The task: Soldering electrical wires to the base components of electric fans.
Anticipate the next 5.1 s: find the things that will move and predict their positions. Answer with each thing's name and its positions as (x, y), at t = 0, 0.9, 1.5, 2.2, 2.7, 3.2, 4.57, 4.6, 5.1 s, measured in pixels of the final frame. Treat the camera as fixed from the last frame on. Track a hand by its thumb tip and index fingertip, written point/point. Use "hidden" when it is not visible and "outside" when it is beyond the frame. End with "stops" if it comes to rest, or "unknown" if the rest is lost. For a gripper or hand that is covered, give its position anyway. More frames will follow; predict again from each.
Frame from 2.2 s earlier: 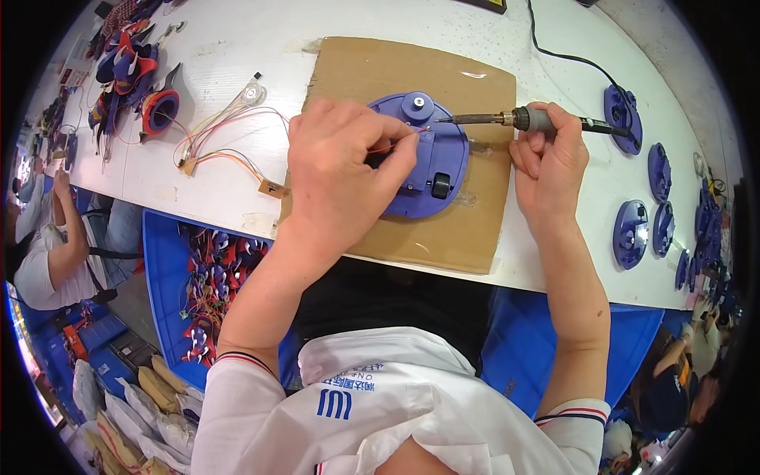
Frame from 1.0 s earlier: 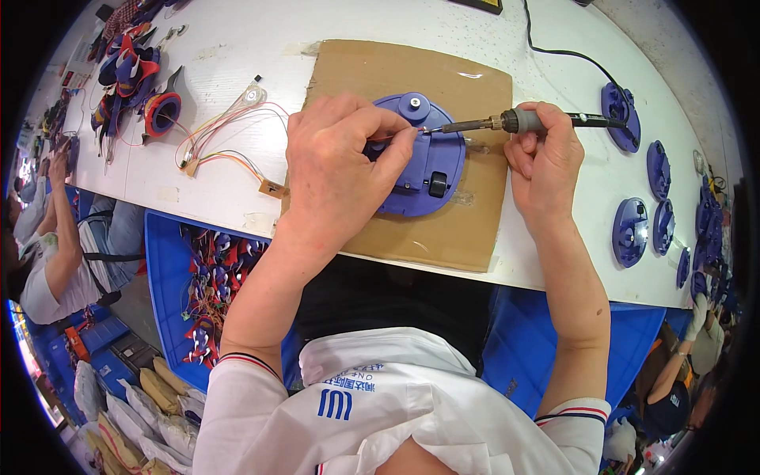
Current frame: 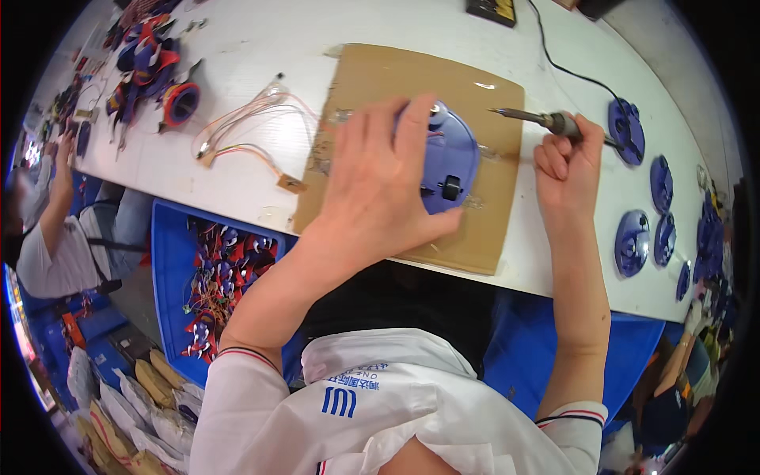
soldering iron with grey grip: (563, 125) (567, 126) (561, 120) (662, 94) (568, 104) (566, 112) (592, 103) (590, 103) (550, 93)
purple wheeled plastic base: (430, 160) (292, 101) (217, 19) (211, 24) stops
red and purple shell with wires: (180, 102) (187, 82) (197, 16) (195, 19) stops
purple wheeled plastic base: (633, 242) (633, 242) (633, 242) (557, 204) (431, 162) (416, 158) stops
red and purple shell with wires: hidden hidden hidden hidden hidden hidden (200, 332) (190, 328) (60, 203)
left hand: (449, 187)/(438, 106) (217, 77)/(189, 60) (232, 13)/outside (604, 245)/(629, 215) (428, 201)/(336, 90) (397, 203)/(428, 94) (202, 330)/(199, 329) (195, 330)/(195, 330) (65, 261)/(59, 162)
right hand: (578, 116)/(564, 119) (580, 117)/(569, 120) (575, 107)/(569, 117) (686, 86)/(671, 91) (585, 99)/(574, 107) (579, 106)/(569, 111) (598, 104)/(593, 106) (597, 104)/(591, 106) (581, 106)/(569, 107)

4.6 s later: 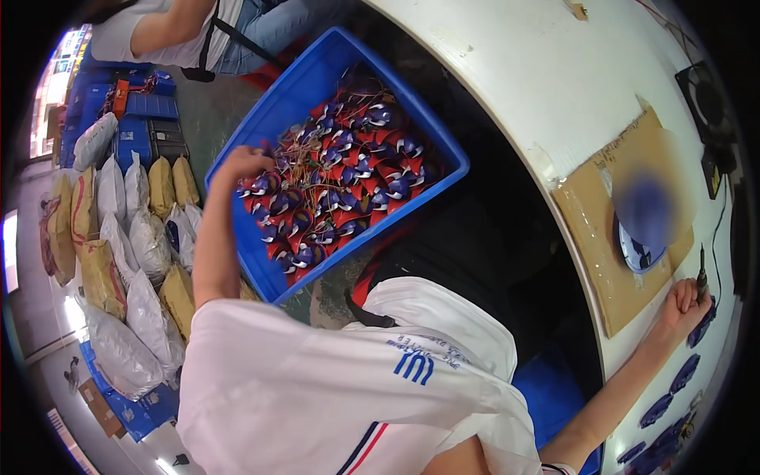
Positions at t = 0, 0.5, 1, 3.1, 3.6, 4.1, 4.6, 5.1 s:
soldering iron with grey grip: (702, 283) (694, 255) (697, 279) (675, 268) (674, 267) (679, 271) (676, 269) (674, 265)
red and purple shell with wires: (261, 164) outside (559, 9) (536, 22) stops
right hand: (704, 287)/(701, 285) (700, 280)/(695, 274) (703, 282)/(698, 279) (693, 273)/(685, 259) stops

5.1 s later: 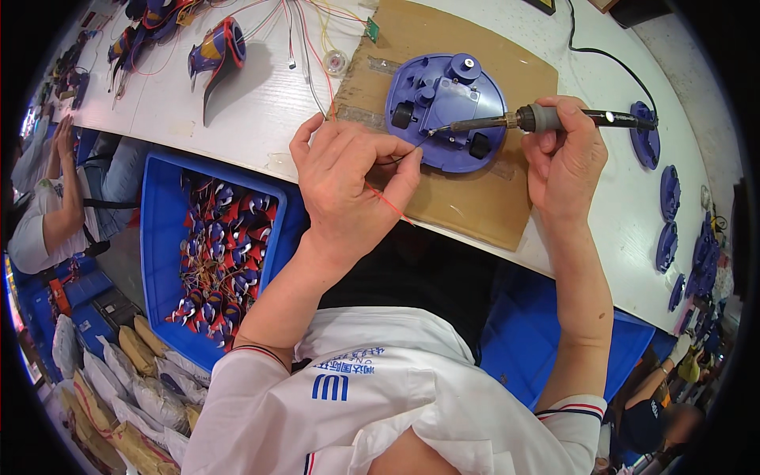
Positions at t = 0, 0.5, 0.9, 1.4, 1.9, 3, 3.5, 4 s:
soldering iron with grey grip: (539, 118) (580, 97) (561, 104) (559, 104) (558, 104) (561, 105) (563, 104) (575, 103)
left hand: (402, 155)/(404, 164) (321, 94)/(339, 115) (438, 81)/(446, 75) (429, 107)/(437, 104) (434, 108)/(439, 105) (438, 106)/(443, 104) (438, 108)/(444, 104) (456, 119)/(459, 77)
right hand: (570, 104)/(548, 98) (598, 90)/(576, 84) (581, 95)/(560, 91) unknown

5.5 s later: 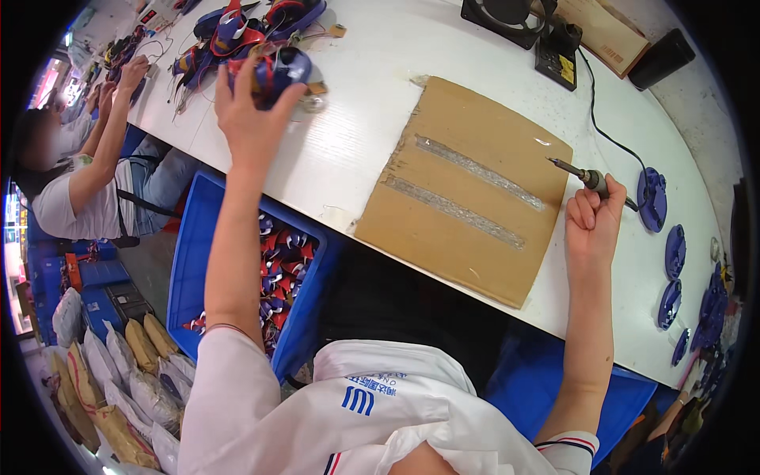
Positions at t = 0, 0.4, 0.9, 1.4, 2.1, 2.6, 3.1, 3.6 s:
soldering iron with grey grip: (595, 180) (587, 176) (669, 127) (615, 172) (631, 169) (622, 173) (611, 177) (611, 180)
purple wheeled plastic base: (283, 78) (249, 43) stops
red and purple shell with wires: (259, 75) (253, 19) (253, 19) (253, 19) hidden hidden hidden hidden
purple wheeled plastic base: (652, 198) (652, 198) (655, 208) (494, 199) stops
red and purple shell with wires: hidden hidden hidden hidden (239, 324) (208, 302) (176, 97) (300, 73)
left hand: (303, 85)/(262, 54) (279, 32)/(236, 17) (651, 231)/(668, 183) (472, 236)/(489, 160) (268, 335)/(252, 321) (209, 308)/(200, 300) (130, 104)/(122, 65) (302, 77)/(314, 46)
right hand: (609, 177)/(597, 175) (603, 170)/(594, 175) (679, 130)/(672, 135) (629, 171)/(619, 176) (632, 173)/(629, 178) (623, 175)/(617, 176) (619, 176)/(607, 170) (621, 178)/(610, 177)

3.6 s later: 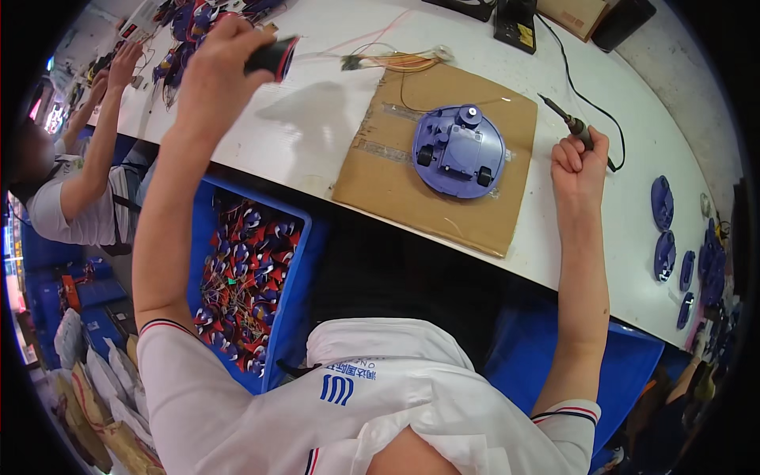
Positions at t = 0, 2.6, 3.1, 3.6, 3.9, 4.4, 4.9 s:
soldering iron with grey grip: (579, 131) hidden hidden (533, 151) (537, 149) (546, 148) (551, 148)
left hand: (274, 62)/(282, 34) (418, 188)/(418, 188) (419, 187)/(419, 187) unknown

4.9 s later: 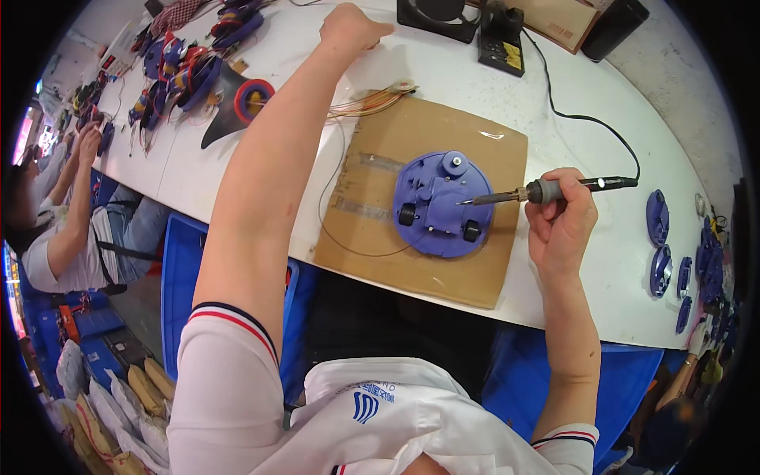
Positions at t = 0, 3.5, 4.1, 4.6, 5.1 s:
soldering iron with grey grip: (545, 191) (542, 174) (547, 172) (567, 168) (569, 167)
purple wheeled plastic base: (443, 204) (443, 204) (443, 204) (448, 204) (351, 141)
left hand: (383, 23)/(371, 27) (437, 190)/(444, 192) (438, 193)/(445, 190) (461, 229)/(446, 154) (303, 139)/(294, 122)
right hand: (569, 173)/(548, 175) (559, 162)/(541, 161) (563, 162)/(548, 164) (580, 159)/(564, 158) (582, 160)/(568, 160)

